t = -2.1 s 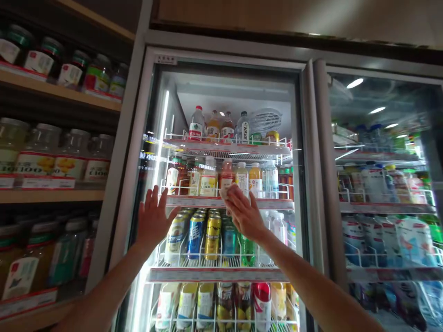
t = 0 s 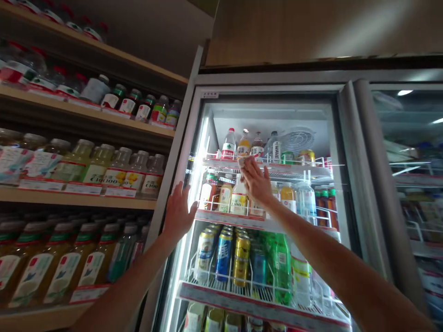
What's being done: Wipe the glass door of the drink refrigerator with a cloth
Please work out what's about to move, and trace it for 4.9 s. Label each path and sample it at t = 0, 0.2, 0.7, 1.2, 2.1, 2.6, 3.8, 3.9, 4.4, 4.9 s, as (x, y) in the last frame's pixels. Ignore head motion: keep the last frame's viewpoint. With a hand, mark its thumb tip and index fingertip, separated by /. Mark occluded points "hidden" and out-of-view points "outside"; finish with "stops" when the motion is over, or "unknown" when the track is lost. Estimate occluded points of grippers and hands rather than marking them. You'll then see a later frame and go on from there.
small pale cloth: (244, 162) (283, 163) (336, 170) (274, 189) (289, 193) (303, 224) (323, 255) (351, 254) (275, 270) (247, 258)
left hand: (194, 202)/(190, 187) (205, 193)/(201, 179) (226, 188)/(219, 175) (227, 189)/(218, 175) (223, 224)/(218, 204) (230, 239)/(224, 218) (221, 274)/(220, 249) (222, 274)/(220, 249) (221, 277)/(219, 252) (202, 292)/(201, 266)
right hand: (242, 184)/(235, 172) (280, 180)/(276, 168) (320, 188)/(319, 175) (286, 201)/(277, 186) (283, 218)/(275, 202) (306, 248)/(296, 231) (324, 272)/(320, 250) (331, 277)/(331, 256) (288, 292)/(277, 269) (252, 284)/(240, 266)

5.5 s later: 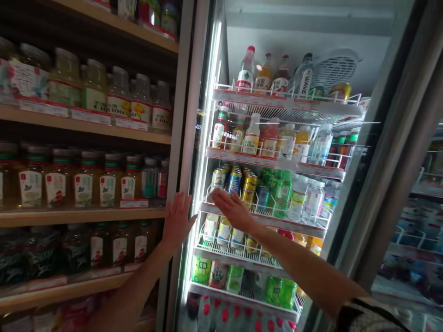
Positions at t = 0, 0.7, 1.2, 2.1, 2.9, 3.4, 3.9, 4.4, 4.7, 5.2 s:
small pale cloth: (214, 195) (235, 198) (280, 208) (326, 214) (246, 222) (228, 189) (210, 219) (195, 209) (196, 223) (256, 190)
left hand: (194, 213)/(190, 197) (201, 221)/(197, 203) (237, 224)/(235, 206) (242, 214)/(239, 197) (214, 218)/(211, 202) (201, 222)/(197, 206) (195, 226)/(193, 210) (183, 228)/(178, 210) (187, 227)/(181, 209) (225, 230)/(221, 211)
right hand: (226, 202)/(216, 193) (242, 214)/(232, 205) (283, 223)/(275, 209) (315, 228)/(316, 212) (256, 229)/(244, 216) (233, 218)/(223, 204) (223, 228)/(208, 216) (207, 222)/(193, 212) (211, 225)/(195, 217) (256, 220)/(248, 205)

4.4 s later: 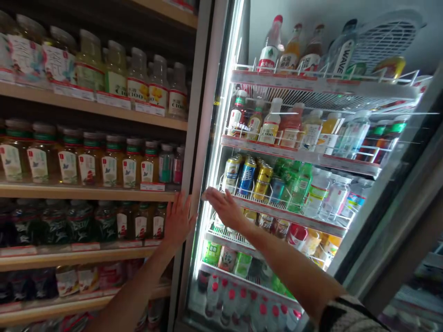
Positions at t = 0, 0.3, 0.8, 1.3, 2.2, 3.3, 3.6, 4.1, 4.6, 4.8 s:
small pale cloth: (208, 195) (208, 207) (271, 180) (287, 208) (371, 182) (360, 149) (369, 147) (301, 144) (255, 150) (239, 145)
left hand: (196, 211)/(191, 195) (199, 211)/(194, 194) (236, 217)/(233, 198) (258, 206)/(256, 187) (273, 184)/(275, 165) (244, 170)/(240, 154) (244, 170)/(240, 155) (243, 169)/(239, 154) (227, 164)/(221, 148) (215, 162)/(209, 145)
right hand: (219, 208)/(205, 197) (222, 211)/(207, 202) (269, 210)/(261, 195) (294, 216)/(285, 201) (338, 202)/(347, 186) (322, 171)/(329, 154) (328, 168)/(336, 151) (299, 166)/(299, 147) (260, 166)/(251, 152) (247, 164)/(236, 152)

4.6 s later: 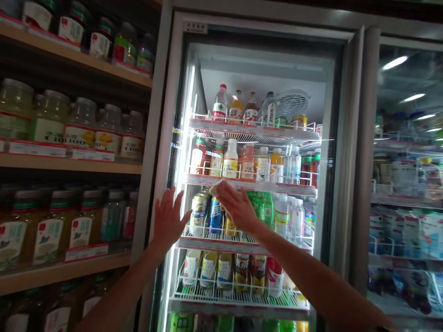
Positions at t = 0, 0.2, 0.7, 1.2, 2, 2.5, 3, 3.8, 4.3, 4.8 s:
small pale cloth: (217, 189) (201, 185) (174, 179) (209, 144) (226, 161) (210, 151) (213, 135) (291, 158) (257, 158) (220, 172)
left hand: (191, 208)/(184, 191) (177, 208)/(169, 190) (160, 201)/(152, 182) (185, 189)/(181, 171) (239, 170)/(233, 156) (217, 155)/(208, 144) (231, 137)/(227, 125) (287, 169)/(293, 157) (268, 178)/(269, 163) (240, 183)/(235, 168)
right hand: (225, 204)/(214, 192) (211, 204)/(199, 193) (189, 189)/(170, 178) (210, 170)/(200, 154) (311, 184)/(317, 170) (310, 191)/(311, 174) (309, 188)/(317, 172) (312, 188)/(320, 172) (310, 188)/(320, 172) (299, 187)/(303, 172)

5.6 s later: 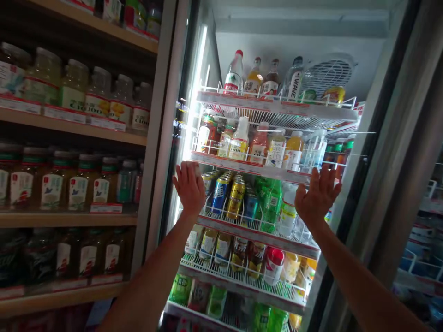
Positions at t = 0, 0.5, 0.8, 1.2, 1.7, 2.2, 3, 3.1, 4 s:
small pale cloth: (190, 168) (202, 180) (192, 187) (196, 198) (191, 190) (237, 187) (253, 172) (238, 160) (199, 150)
left hand: (213, 183)/(208, 167) (216, 198)/(214, 181) (206, 201)/(205, 186) (210, 213)/(210, 199) (208, 203)/(202, 189) (232, 198)/(237, 183) (241, 180)/(248, 165) (233, 173)/(238, 158) (214, 165)/(207, 148)

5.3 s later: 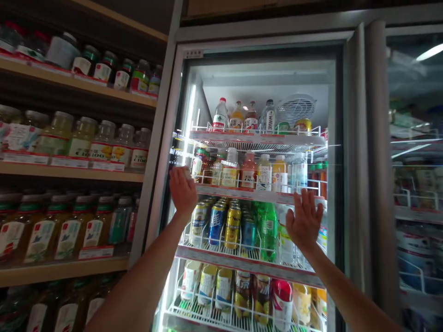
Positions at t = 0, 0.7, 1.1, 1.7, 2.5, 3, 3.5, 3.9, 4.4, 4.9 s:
small pale cloth: (181, 172) (254, 178) (243, 169) (254, 161) (195, 134) (187, 146) (198, 154) (182, 159) (202, 177) (235, 215)
left hand: (199, 180)/(193, 167) (249, 190)/(251, 174) (243, 181)/(242, 165) (253, 173)/(253, 157) (211, 140)/(207, 130) (202, 152)/(197, 141) (209, 166)/(205, 153) (199, 169)/(193, 155) (209, 191)/(207, 176) (225, 227)/(228, 211)
right hand: (289, 209)/(295, 191) (290, 208)/(297, 191) (290, 208)/(297, 191) (288, 201)/(293, 182) (289, 187)/(293, 169) (290, 187)/(294, 170) (291, 187)/(294, 171) (292, 187)/(294, 171) (292, 188)/(294, 171) (261, 216)/(260, 198)

